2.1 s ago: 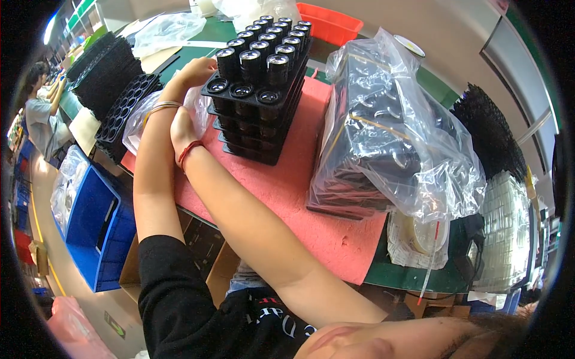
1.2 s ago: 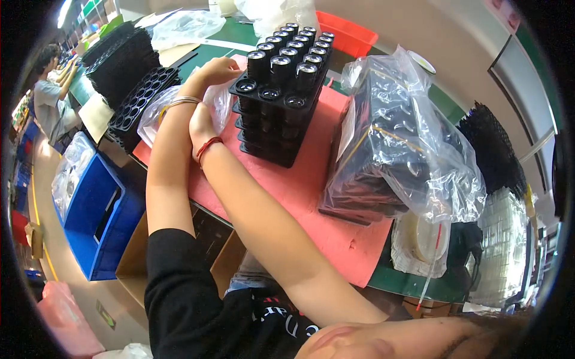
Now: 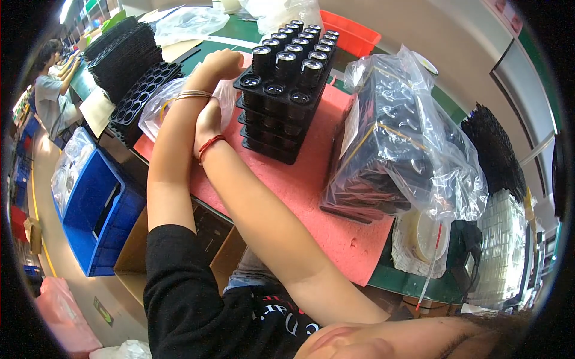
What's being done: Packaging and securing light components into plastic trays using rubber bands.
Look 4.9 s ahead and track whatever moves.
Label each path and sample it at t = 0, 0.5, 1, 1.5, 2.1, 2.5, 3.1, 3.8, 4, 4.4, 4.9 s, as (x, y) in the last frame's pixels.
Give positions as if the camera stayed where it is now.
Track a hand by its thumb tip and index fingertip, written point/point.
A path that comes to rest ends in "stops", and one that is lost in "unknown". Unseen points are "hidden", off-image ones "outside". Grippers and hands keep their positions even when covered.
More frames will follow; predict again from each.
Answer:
left hand: (246, 68)/(239, 67) (241, 65)/(236, 63) (236, 71)/(238, 67) (237, 68)/(239, 66) (239, 69)/(234, 68) (234, 68)/(234, 68) (235, 69)/(234, 68) (235, 67)/(233, 66) (240, 65)/(233, 61) (243, 54)/(236, 51) (249, 44)/(254, 42)
right hand: (209, 95)/(193, 94) (203, 95)/(186, 94) (197, 83)/(187, 94) (172, 102)/(173, 106) (173, 102)/(173, 106) (174, 101)/(174, 106) (174, 101)/(174, 105) (174, 101)/(174, 106) (175, 101)/(174, 105) (175, 97)/(172, 102) (221, 78)/(203, 75)

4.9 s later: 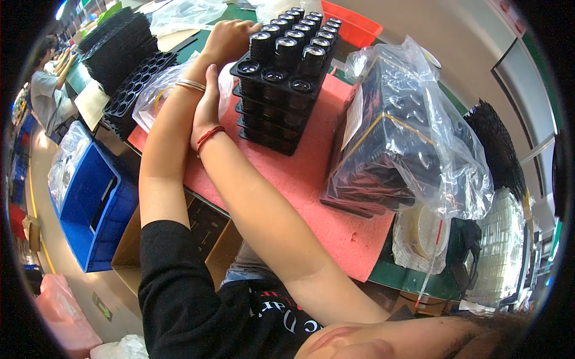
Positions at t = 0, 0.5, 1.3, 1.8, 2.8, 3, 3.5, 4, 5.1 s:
left hand: (249, 32)/(253, 30) (228, 28)/(239, 4) (231, 40)/(250, 12) (247, 45)/(257, 15) (250, 46)/(254, 31) (244, 40)/(247, 29) (216, 29)/(221, 20) (180, 26)/(205, 20) (284, 267)/(294, 264)
right hand: (219, 67)/(200, 64) (201, 67)/(182, 74) (203, 71)/(191, 73) (210, 69)/(195, 72) (202, 64)/(187, 69) (186, 75)/(184, 70) (167, 88)/(167, 89) (165, 89)/(166, 91) (201, 173)/(209, 158)

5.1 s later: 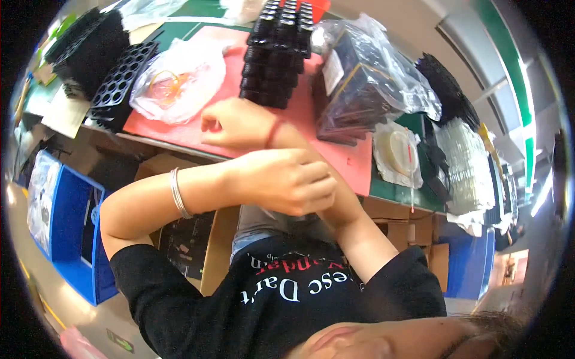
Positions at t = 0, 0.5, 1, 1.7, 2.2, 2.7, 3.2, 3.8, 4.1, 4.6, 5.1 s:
large clear plastic bag: (373, 81) (373, 81) (381, 74) (383, 77) (376, 67) (366, 84) (356, 87) (354, 89) (355, 83) (355, 82) (351, 78)
left hand: (311, 191)/(320, 184) (359, 180)/(378, 174) (379, 117)/(402, 105) (365, 130)/(381, 121) (373, 123)/(373, 119) (328, 155)/(330, 134) (320, 166)/(326, 132) (346, 177)/(349, 152) (369, 108)/(380, 80) (366, 101)/(372, 58) (368, 107)/(349, 57)
right hand: (210, 140)/(212, 128) (372, 214)/(371, 196) (417, 121)/(428, 86) (424, 117)/(426, 104) (418, 132)/(420, 120) (418, 148)/(416, 144) (406, 115)/(403, 113) (385, 57)/(393, 61) (381, 47)/(385, 59) (362, 47)/(353, 48) (351, 28)/(345, 34)

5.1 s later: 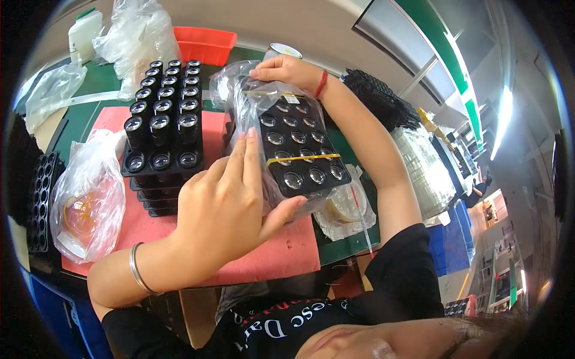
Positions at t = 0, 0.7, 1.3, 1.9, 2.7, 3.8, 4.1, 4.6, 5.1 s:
rubber-banded stack of black lens trays: (287, 144) (287, 144) (287, 144) (287, 144) (291, 147) (298, 151) (288, 149) (296, 152) (296, 152)
large clear plastic bag: (265, 139) (261, 142) (270, 147) (267, 153) (269, 157) (256, 168) (246, 170) (250, 174) (253, 173)
left hand: (290, 198)/(251, 136) (289, 209)/(242, 151) (288, 211)/(241, 145) (287, 214)/(236, 137) (283, 221)/(234, 198) (249, 196)/(242, 179) (219, 179)/(241, 168) (209, 121)/(226, 121) (213, 118)/(228, 120)
right hand: (253, 72)/(248, 80) (234, 77)/(226, 81) (235, 82)/(237, 94) (240, 89)/(237, 92) (288, 71)/(268, 83) (283, 97)/(264, 98) (287, 99)/(274, 102) (289, 96)/(283, 103) (279, 119)/(270, 112)

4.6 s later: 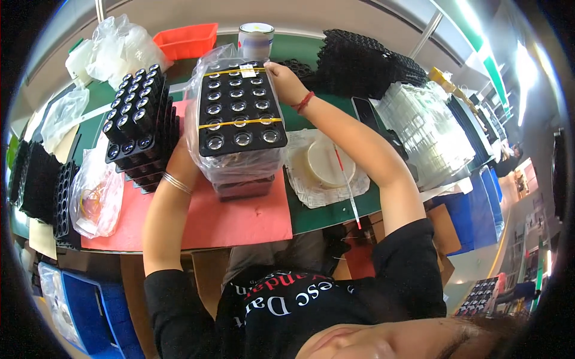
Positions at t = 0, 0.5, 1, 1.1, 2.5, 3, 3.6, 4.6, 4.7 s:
large clear plastic bag: (234, 148) (242, 148) (245, 148) (244, 148) (245, 149) (244, 149) (248, 148) (238, 154) (250, 152)
left hand: (188, 108)/(204, 105) (200, 104)/(213, 103) (211, 104)/(219, 101) (211, 103)/(219, 101) (207, 90)/(213, 89) (199, 95)/(203, 99) (208, 102)/(215, 102) (198, 113)/(208, 115) (203, 116)/(212, 115)
right hand: (259, 70)/(257, 77) (256, 92)/(249, 88) (261, 76)/(257, 83) (261, 71)/(255, 83) (257, 52)/(256, 60) (246, 63)/(243, 72) (257, 87)/(245, 86) (259, 116)/(252, 103) (276, 137)/(270, 124)

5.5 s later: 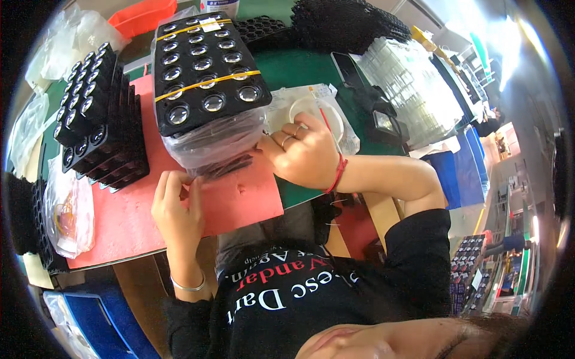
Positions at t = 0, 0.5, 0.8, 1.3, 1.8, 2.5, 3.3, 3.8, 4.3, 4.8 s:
large clear plastic bag: (214, 142) (219, 146) (214, 147) (213, 156) (215, 164) stops
right hand: (262, 153)/(275, 149) (260, 163)/(270, 155) (252, 162)/(261, 148) (260, 160)/(264, 154) (260, 166)/(264, 161) (259, 160)/(265, 155) (264, 159)/(270, 153) (267, 158)/(270, 159) (264, 159)/(269, 151) (262, 160)/(265, 159)

